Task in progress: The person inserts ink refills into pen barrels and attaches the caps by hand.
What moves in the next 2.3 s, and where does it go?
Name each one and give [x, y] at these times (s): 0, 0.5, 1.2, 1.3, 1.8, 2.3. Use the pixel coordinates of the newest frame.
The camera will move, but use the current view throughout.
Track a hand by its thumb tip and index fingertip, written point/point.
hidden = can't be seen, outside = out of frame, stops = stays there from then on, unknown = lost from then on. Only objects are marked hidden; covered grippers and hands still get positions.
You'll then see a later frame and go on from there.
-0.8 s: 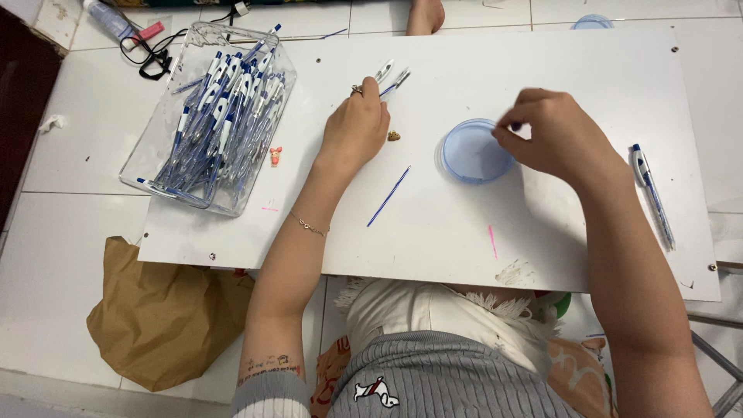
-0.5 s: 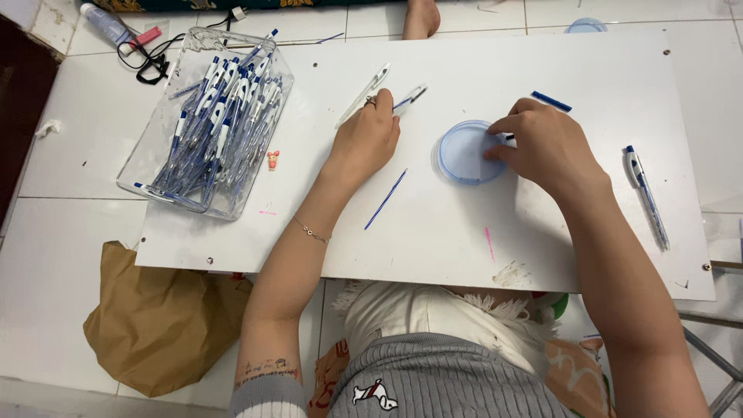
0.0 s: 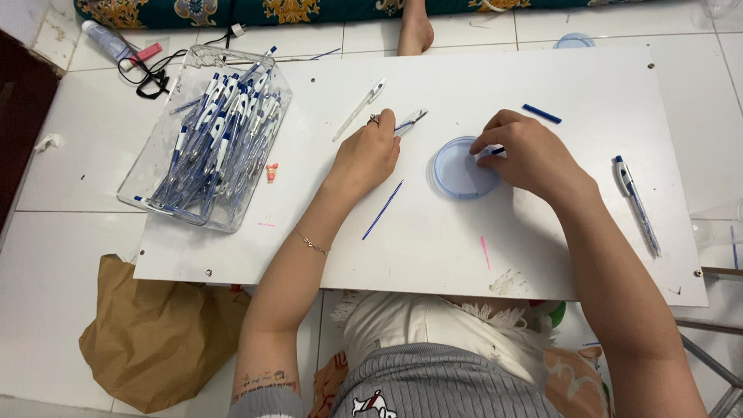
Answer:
clear pen barrel with blue refill: [407, 123] [407, 125] [436, 123] [434, 123] [437, 135] hidden
small dark blue pen cap: [497, 151] [497, 141] [504, 122] [507, 122] hidden hidden
left hand: [393, 138]/[388, 134] [392, 140]/[389, 135] [419, 133]/[415, 126] [420, 135]/[415, 127] [430, 141]/[424, 136] [433, 147]/[436, 142]
right hand: [484, 163]/[478, 149] [487, 162]/[482, 145] [484, 116]/[479, 113] [485, 110]/[479, 109] [464, 125]/[458, 126] [448, 140]/[446, 141]

